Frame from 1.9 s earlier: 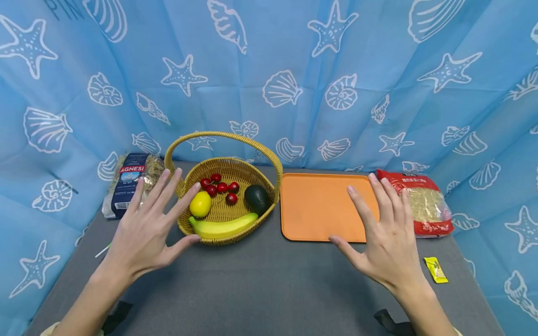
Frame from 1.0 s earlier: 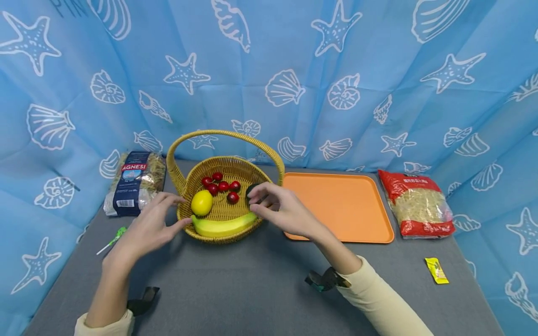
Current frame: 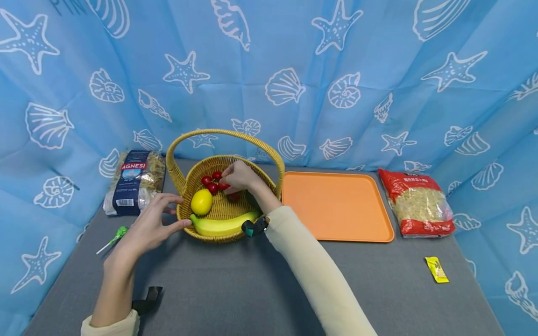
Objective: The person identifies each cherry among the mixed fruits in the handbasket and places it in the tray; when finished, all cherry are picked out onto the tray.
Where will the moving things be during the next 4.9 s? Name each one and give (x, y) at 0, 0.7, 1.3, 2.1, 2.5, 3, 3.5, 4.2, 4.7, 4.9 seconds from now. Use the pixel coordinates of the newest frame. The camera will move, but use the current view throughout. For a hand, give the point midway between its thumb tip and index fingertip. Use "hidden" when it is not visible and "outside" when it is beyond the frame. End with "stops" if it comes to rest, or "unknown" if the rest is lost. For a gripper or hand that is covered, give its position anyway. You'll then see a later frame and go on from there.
red cherry: (223, 186) (220, 185) (221, 186) (300, 192) (303, 180) (295, 185) stops
right hand: (226, 179) (224, 186) (224, 186) (300, 194) (307, 179) (294, 185) (295, 185) (284, 193) (227, 194) (221, 191)

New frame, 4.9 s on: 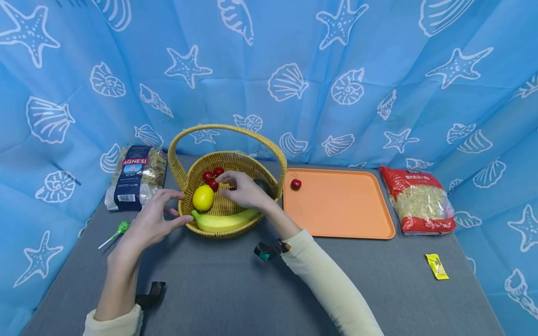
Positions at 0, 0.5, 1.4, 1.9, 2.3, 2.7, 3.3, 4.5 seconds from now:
red cherry: (233, 193) (219, 192) (224, 189) (255, 203) (304, 187) (318, 179) (312, 183) (312, 183)
right hand: (223, 188) (222, 193) (226, 191) (256, 205) (306, 188) (319, 179) (314, 183) (306, 182)

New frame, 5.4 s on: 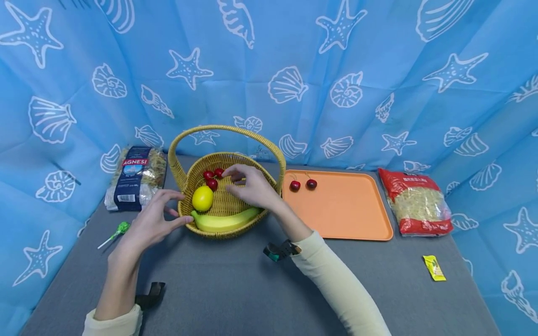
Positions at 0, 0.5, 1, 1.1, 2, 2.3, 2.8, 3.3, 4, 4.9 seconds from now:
red cherry: hidden hidden (221, 179) (221, 181) (232, 190) (260, 205) (320, 187) (328, 184) stops
right hand: (230, 183) (230, 174) (227, 181) (225, 182) (233, 193) (262, 209) (320, 188) (332, 183) (333, 177) (265, 192)

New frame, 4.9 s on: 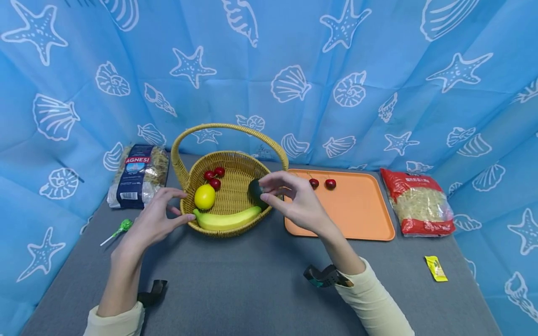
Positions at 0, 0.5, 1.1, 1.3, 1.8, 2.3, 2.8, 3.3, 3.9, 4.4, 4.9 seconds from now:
red cherry: (215, 184) (215, 184) (212, 183) (213, 183) (220, 178) (248, 195) (298, 199) (301, 206) stops
right hand: (267, 191) (227, 179) (216, 181) (217, 183) (224, 179) (249, 197) (299, 200) (305, 207) (302, 208) (306, 205) (276, 201)

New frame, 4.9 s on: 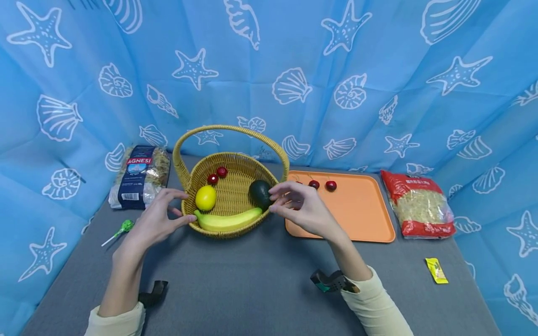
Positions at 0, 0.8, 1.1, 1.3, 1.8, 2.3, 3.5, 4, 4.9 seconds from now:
red cherry: (222, 172) (222, 172) (218, 175) (219, 181) (219, 181) (227, 186) (317, 205) stops
right hand: (276, 202) (225, 168) (225, 173) (225, 180) (221, 185) (229, 189) (320, 208) (320, 209) (318, 205)

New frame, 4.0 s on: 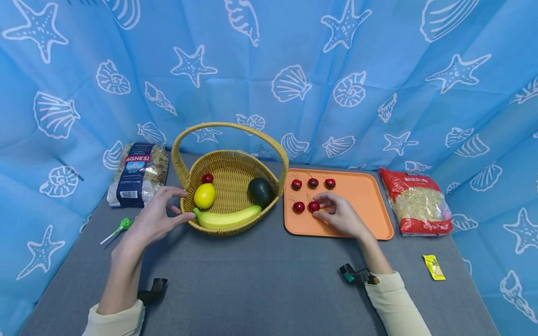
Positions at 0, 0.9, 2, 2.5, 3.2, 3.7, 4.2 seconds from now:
red cherry: (208, 178) (208, 178) (208, 178) (208, 178) (208, 172) (219, 171) (278, 205)
right hand: (319, 207) (317, 203) (220, 177) (216, 171) (213, 171) (223, 172) (281, 207)

